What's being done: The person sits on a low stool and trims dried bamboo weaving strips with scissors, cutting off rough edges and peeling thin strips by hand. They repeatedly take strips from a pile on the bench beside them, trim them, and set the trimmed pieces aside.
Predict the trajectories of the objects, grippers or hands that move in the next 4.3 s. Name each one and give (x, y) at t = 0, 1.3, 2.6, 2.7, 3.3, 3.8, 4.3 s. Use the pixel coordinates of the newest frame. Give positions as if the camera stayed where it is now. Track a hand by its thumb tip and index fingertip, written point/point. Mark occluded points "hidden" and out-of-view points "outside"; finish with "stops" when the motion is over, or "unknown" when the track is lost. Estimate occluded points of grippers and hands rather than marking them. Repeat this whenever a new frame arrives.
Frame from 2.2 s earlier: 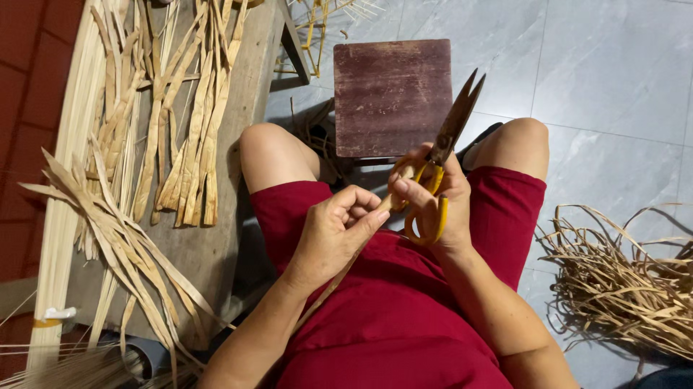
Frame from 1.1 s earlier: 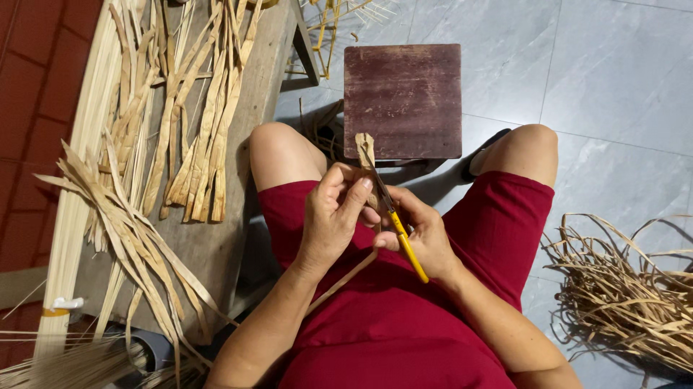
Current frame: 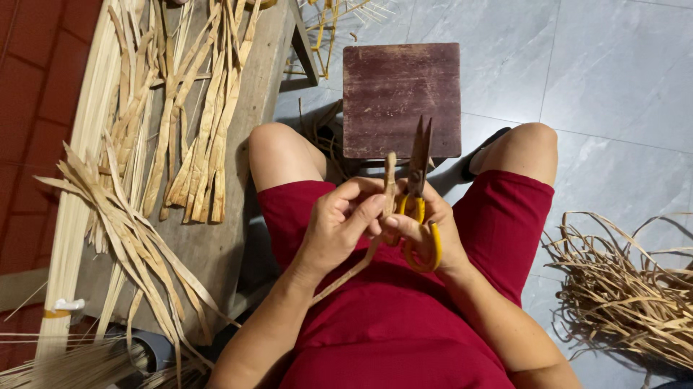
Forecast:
yellow-handled scissors: (417, 191) (391, 195) (503, 89) (496, 87) (450, 100) (434, 86) (478, 73)
dried bamboo strip: (379, 236) (375, 227) (409, 154) (329, 128) (86, 180) hidden hidden
dried bamboo strip: hidden hidden hidden hidden hidden (185, 35) outside
left hand: (381, 198)/(391, 190) (373, 172)/(372, 174) (390, 179)/(395, 179) (318, 157)/(327, 151) (72, 158)/(33, 151) (209, 142)/(189, 142) (25, 66)/(1, 62)
right hand: (392, 220)/(388, 189) (374, 211)/(372, 180) (475, 111)/(478, 90) (471, 106)/(470, 87) (426, 116)/(429, 99) (413, 104)/(415, 82) (458, 95)/(456, 74)

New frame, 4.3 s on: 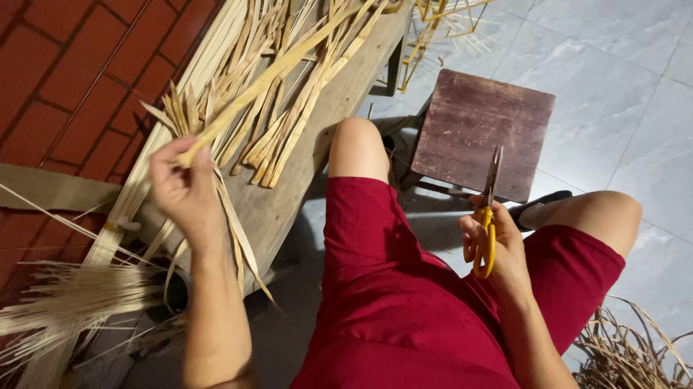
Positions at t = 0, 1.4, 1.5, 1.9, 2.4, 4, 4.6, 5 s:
yellow-handled scissors: (487, 210) (617, 226) (600, 228) (616, 216) (580, 214) outside (604, 156) (572, 171)
dried bamboo strip: (271, 76) (522, 211) (514, 212) (512, 220) (490, 215) (210, 186) (425, 222) (407, 231)
split-off bamboo strip: hidden hidden hidden hidden hidden (642, 254) (499, 216) (454, 240)
left hand: (205, 145)/(194, 142) (552, 220)/(552, 207) (542, 223)/(536, 210) (546, 224)/(531, 199) (515, 209)/(515, 196) (140, 83)/(168, 81) (501, 204)/(497, 200) (469, 227)/(462, 221)
right hand: (468, 221)/(472, 202) (545, 226)/(596, 202) (534, 224)/(581, 206) (547, 221)/(588, 196) (524, 222)/(566, 191) outside (544, 173)/(567, 143) (518, 181)/(539, 159)

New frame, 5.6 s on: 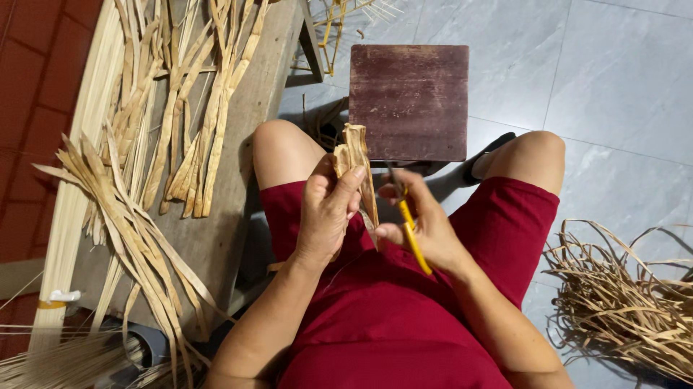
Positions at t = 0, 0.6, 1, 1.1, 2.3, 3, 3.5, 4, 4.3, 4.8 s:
yellow-handled scissors: (403, 203) (382, 212) (386, 211) (386, 211) (394, 196) (387, 208) (386, 207) (395, 198) (418, 190) (415, 179)
dried bamboo strip: (338, 211) (335, 212) (340, 218) (340, 218) (336, 237) (334, 236) (331, 239) (332, 235) (300, 236) outside
split-off bamboo strip: (366, 194) (368, 195) (373, 203) (374, 203) (384, 214) (372, 200) (373, 205) (380, 197) (340, 172) outside
left hand: (358, 170)/(357, 169) (356, 176)/(354, 173) (362, 182)/(360, 180) (363, 183)/(360, 182) (360, 180)/(362, 178) (357, 181)/(356, 180) (361, 186)/(362, 183) (366, 186)/(364, 186) (313, 172)/(316, 189) outside
right hand: (376, 231)/(390, 175) (359, 237)/(372, 183) (365, 236)/(373, 183) (366, 235)/(373, 185) (378, 217)/(372, 180) (369, 228)/(369, 192) (368, 226)/(369, 197) (371, 214)/(380, 192) (399, 203)/(401, 184) (399, 192)/(397, 180)

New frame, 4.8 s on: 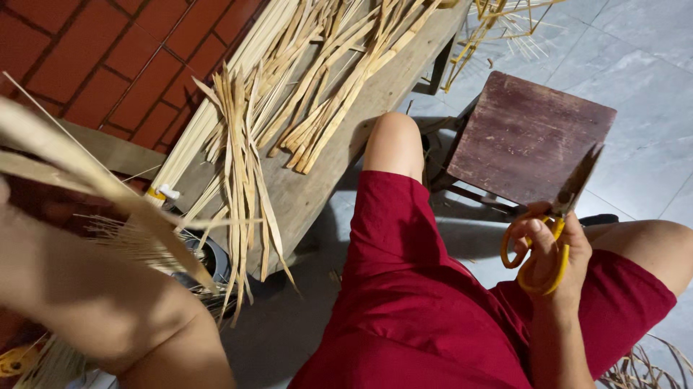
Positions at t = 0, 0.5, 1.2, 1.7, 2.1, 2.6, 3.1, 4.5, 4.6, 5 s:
yellow-handled scissors: (559, 214) (547, 213) (540, 249) (540, 251) (531, 253) (531, 261) (547, 255) (534, 263) (536, 263) (529, 261)
dried bamboo strip: (54, 175) (103, 10) (514, 191) (515, 259) (512, 265) (518, 278) (515, 282) stops
split-off bamboo strip: (114, 189) (219, 183) stops
left hand: (22, 98)/(25, 94) (111, 12)/(98, 7) (532, 201)/(539, 165) (540, 197)/(531, 194) (525, 202)/(518, 199) (537, 214)/(529, 214) (554, 223)/(546, 222) (525, 221)/(518, 216) stops
right hand: (533, 221)/(534, 208) (519, 224)/(536, 196) (509, 282)/(541, 226) (506, 276)/(551, 223) (498, 278)/(541, 225) (502, 278)/(533, 227) (513, 272)/(533, 234) (509, 278)/(514, 230) (512, 280)/(513, 231) (508, 276)/(507, 242)

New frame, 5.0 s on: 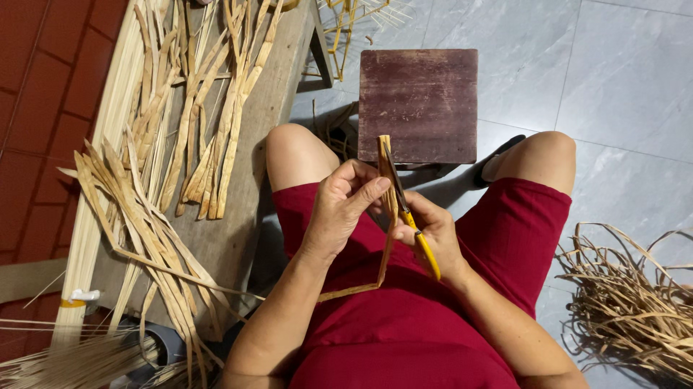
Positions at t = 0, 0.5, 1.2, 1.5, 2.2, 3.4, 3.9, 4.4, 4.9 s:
yellow-handled scissors: (405, 211) (410, 210) (463, 170) (455, 176) (422, 183) (433, 204) (452, 241) (524, 237) (589, 266)
dried bamboo strip: (390, 236) (394, 240) (410, 215) (153, 238) hidden hidden hidden hidden hidden
dried bamboo strip: hidden hidden hidden hidden (208, 140) (160, 185) (331, 253) (382, 251) (466, 267)
left hand: (382, 180)/(380, 179) (393, 191)/(388, 191) (399, 245)/(395, 246) (170, 222)/(184, 208) (220, 209)/(211, 209) (108, 223)/(94, 225) (353, 283)/(351, 265) (426, 273)/(416, 260) (466, 296)/(469, 302)
right hand: (391, 230)/(388, 202) (399, 224)/(389, 204) (432, 185)/(440, 167) (440, 185)/(438, 168) (405, 198)/(404, 179) (412, 219)/(413, 198) (402, 264)/(420, 225) (447, 262)/(482, 222) (484, 275)/(536, 243)

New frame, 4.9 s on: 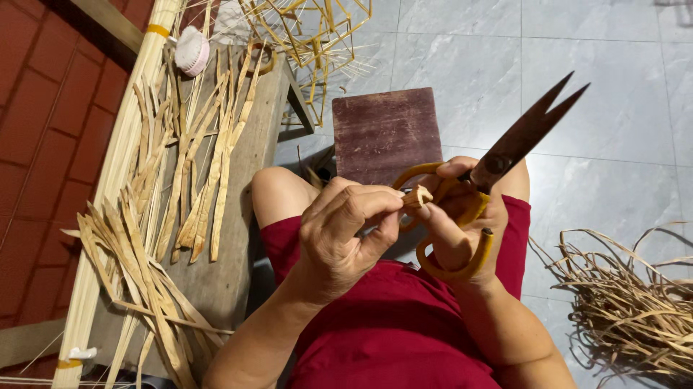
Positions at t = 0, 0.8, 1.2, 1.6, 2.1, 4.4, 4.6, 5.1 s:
yellow-handled scissors: (483, 178) (454, 188) (445, 193) (456, 181) (437, 194) (528, 143) (401, 177) (377, 200)
dried bamboo strip: (406, 201) (392, 199) (389, 205) (395, 207) (386, 217) (224, 309) (297, 279) (312, 261)
split-off bamboo strip: hidden hidden hidden hidden hidden (488, 251) (372, 236) (337, 269)
left hand: (399, 209)/(393, 200) (394, 207)/(383, 200) (390, 208)/(376, 202) (397, 216)/(383, 205) (387, 211)/(380, 201) (207, 230)/(211, 234) (332, 248)/(321, 232) (338, 245)/(331, 241)
right hand: (419, 203)/(446, 170) (407, 203)/(428, 175) (401, 207)/(421, 184) (411, 203)/(430, 175) (395, 216)/(416, 178) (537, 136)/(555, 121) (369, 203)/(376, 183) (347, 227)/(354, 201)

